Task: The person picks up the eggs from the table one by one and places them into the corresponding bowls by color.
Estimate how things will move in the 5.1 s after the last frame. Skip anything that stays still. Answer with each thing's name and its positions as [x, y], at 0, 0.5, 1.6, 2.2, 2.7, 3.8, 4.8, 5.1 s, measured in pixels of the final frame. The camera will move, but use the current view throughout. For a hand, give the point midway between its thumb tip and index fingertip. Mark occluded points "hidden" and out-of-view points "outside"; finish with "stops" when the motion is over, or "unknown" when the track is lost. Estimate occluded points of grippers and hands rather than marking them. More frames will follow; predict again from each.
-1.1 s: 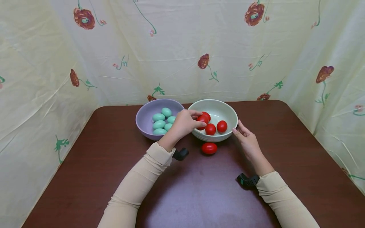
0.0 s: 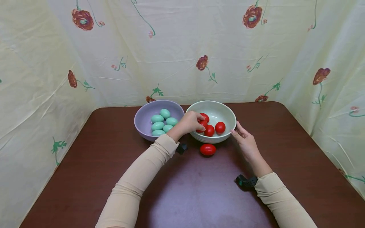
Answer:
left hand: [204, 125] [207, 128] [207, 129] [210, 124] [214, 143] [212, 150] [206, 153] [206, 153]

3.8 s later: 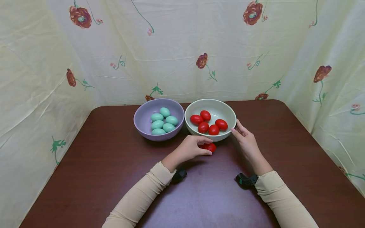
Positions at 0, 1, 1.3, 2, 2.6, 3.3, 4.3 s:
red egg: [209, 148] [205, 150] [206, 151] [205, 131] [203, 119] [199, 122] [202, 126]
left hand: [212, 149] [206, 152] [206, 151] [206, 130] [204, 118] [200, 121] [202, 126]

